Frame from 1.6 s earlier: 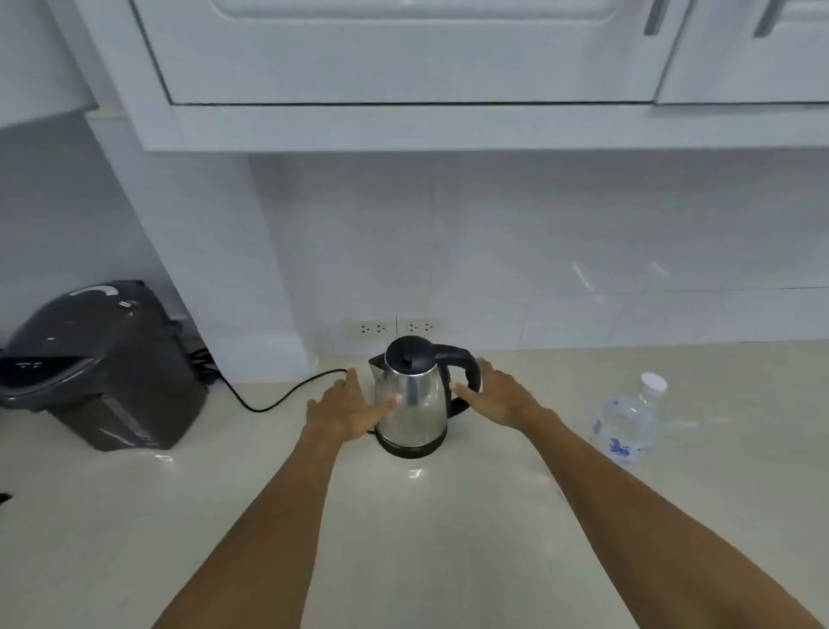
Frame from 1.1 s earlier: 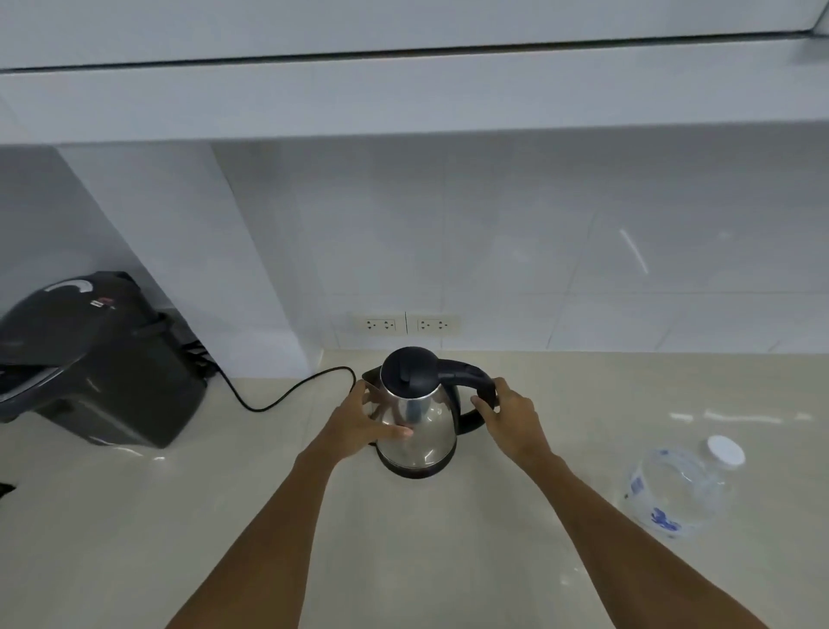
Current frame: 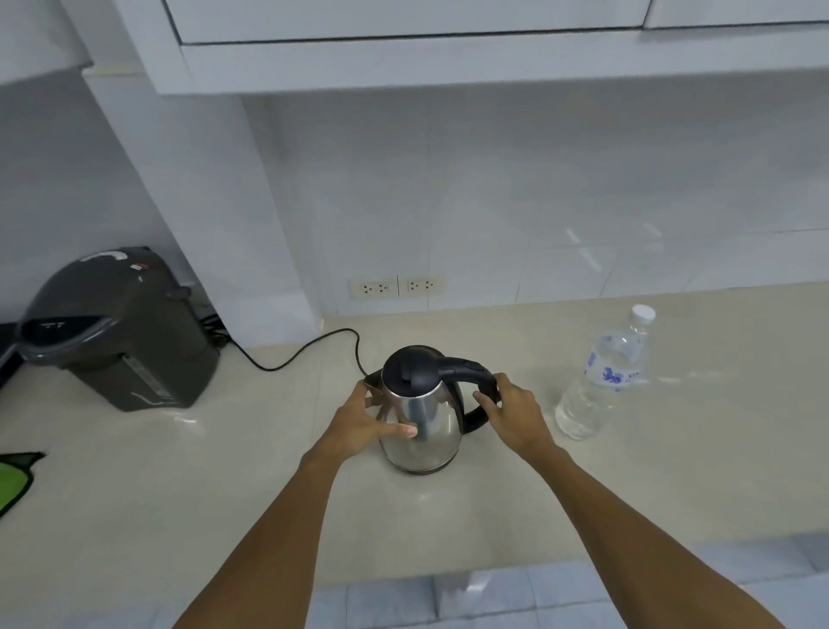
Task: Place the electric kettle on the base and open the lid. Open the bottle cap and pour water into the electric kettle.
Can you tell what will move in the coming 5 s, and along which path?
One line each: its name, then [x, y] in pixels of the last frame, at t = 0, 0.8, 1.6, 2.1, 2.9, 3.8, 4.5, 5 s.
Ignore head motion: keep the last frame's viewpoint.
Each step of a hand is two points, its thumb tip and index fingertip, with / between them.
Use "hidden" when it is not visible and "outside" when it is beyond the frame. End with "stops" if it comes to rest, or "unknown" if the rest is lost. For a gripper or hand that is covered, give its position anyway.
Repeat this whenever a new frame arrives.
stainless steel electric kettle: [420, 411] [437, 411] stops
clear plastic water bottle: [604, 377] [604, 377] [604, 377] [604, 377] [604, 377] [608, 380] [522, 440] [423, 454]
white bottle cap: [642, 314] [642, 314] [642, 314] [642, 314] [642, 314] [649, 319] [549, 338] [447, 358]
left hand: [420, 432]/[389, 379] [443, 426]/[408, 381] [443, 428]/[409, 378] [441, 430]/[400, 376] [525, 457]/[486, 437] [641, 381]/[610, 355] [565, 437]/[526, 400] [465, 451]/[422, 412]
right hand: [478, 391]/[489, 387] [497, 393]/[503, 388] [433, 366]/[444, 348] [509, 341]/[510, 346] [616, 343]/[620, 354] [643, 323]/[650, 313] [536, 359]/[571, 355] [432, 392]/[431, 363]

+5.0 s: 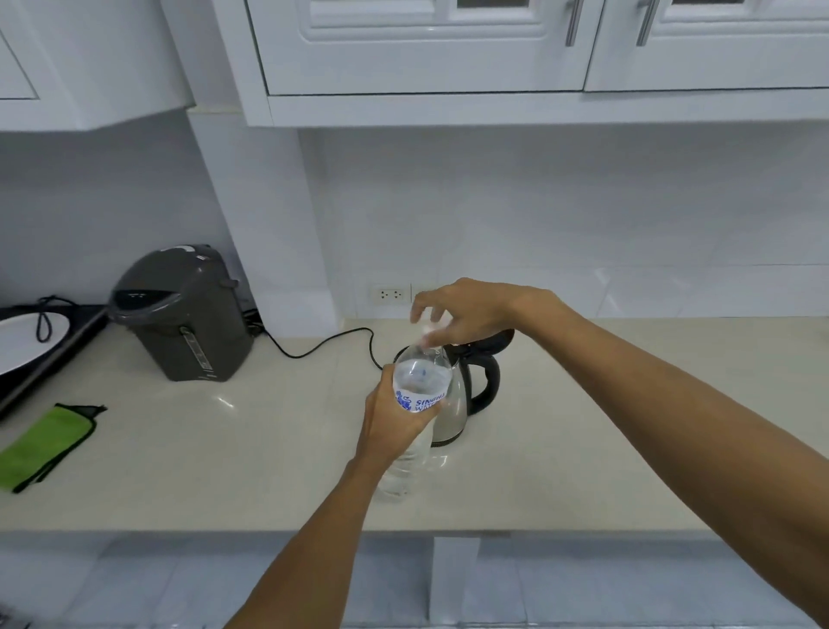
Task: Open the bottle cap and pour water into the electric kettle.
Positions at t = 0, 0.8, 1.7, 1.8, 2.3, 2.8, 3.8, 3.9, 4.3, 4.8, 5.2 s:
clear plastic water bottle: [414, 414] [366, 407] [348, 403] [348, 401] [347, 392] [351, 392] [353, 397] [362, 403] [381, 406] [392, 417] [393, 424]
white bottle cap: [433, 319] [478, 293] [494, 302] [492, 302] [493, 303] [494, 308] [478, 318] [467, 321] [432, 316] [432, 328] [431, 334]
left hand: [446, 402]/[414, 369] [413, 389]/[392, 359] [393, 397]/[382, 370] [392, 395]/[383, 372] [385, 393]/[378, 369] [390, 392]/[383, 375] [397, 396]/[388, 373] [404, 392]/[390, 366] [416, 389]/[396, 354] [426, 405]/[407, 370] [427, 413]/[415, 372]
right hand: [418, 339]/[421, 325] [469, 295]/[469, 294] [488, 302]/[488, 304] [485, 303]/[486, 305] [486, 303]/[486, 306] [487, 310]/[486, 312] [473, 331]/[471, 319] [467, 331]/[460, 319] [437, 326]/[429, 312] [434, 334]/[427, 327] [432, 340]/[429, 334]

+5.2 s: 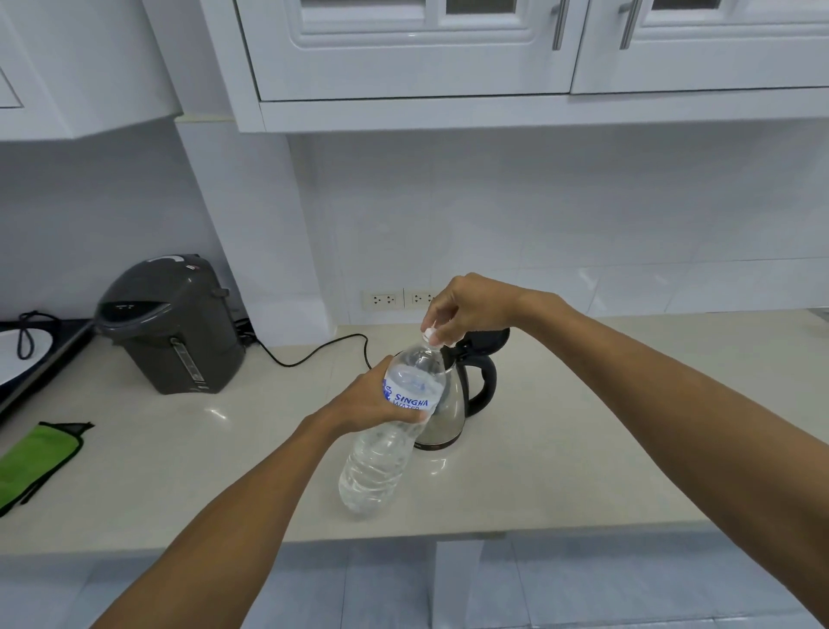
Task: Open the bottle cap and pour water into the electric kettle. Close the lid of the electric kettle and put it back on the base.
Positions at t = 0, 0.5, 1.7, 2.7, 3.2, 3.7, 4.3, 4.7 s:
clear plastic water bottle: [394, 427] [403, 431] [608, 359] [605, 352] stops
white bottle cap: [430, 335] hidden [633, 298] stops
left hand: [428, 415]/[414, 373] [442, 416]/[421, 375] [641, 355]/[604, 324] [565, 383]/[546, 362] [407, 378]/[395, 370] [415, 387]/[393, 350] [417, 388]/[400, 358] [416, 389]/[403, 370]
right hand: [431, 341]/[427, 335] [451, 322]/[471, 339] [626, 305]/[631, 301] [524, 311]/[531, 299] [444, 335]/[452, 309] [416, 352]/[430, 338] [417, 351]/[438, 345] [482, 391]/[482, 364]

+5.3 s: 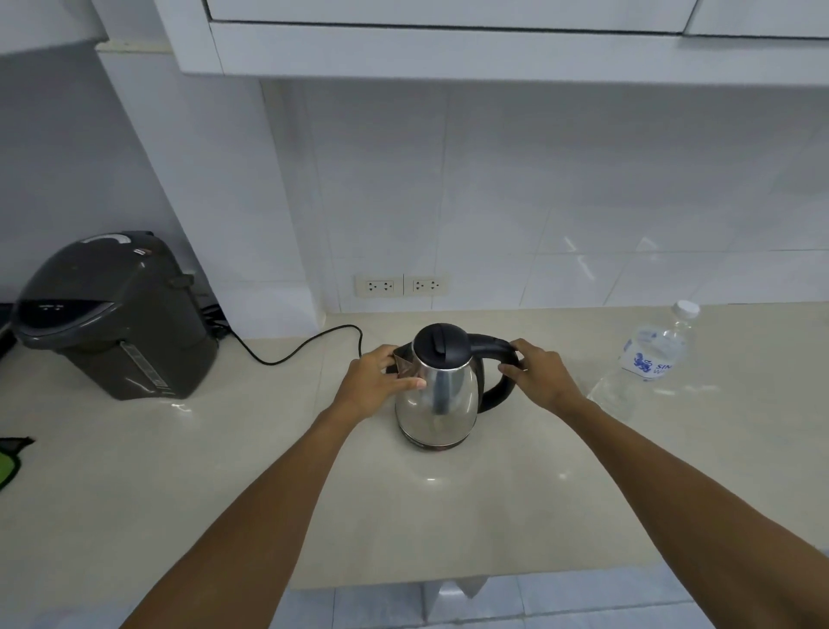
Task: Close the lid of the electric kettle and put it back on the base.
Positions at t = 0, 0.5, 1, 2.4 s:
stainless steel electric kettle: [439, 389] [427, 340] stops
left hand: [424, 385]/[410, 355] [414, 334]/[402, 309] [409, 332]/[399, 312] [413, 333]/[396, 322]
right hand: [501, 366]/[506, 355] [482, 318]/[485, 308] [476, 317]/[479, 309] [481, 320]/[482, 288]

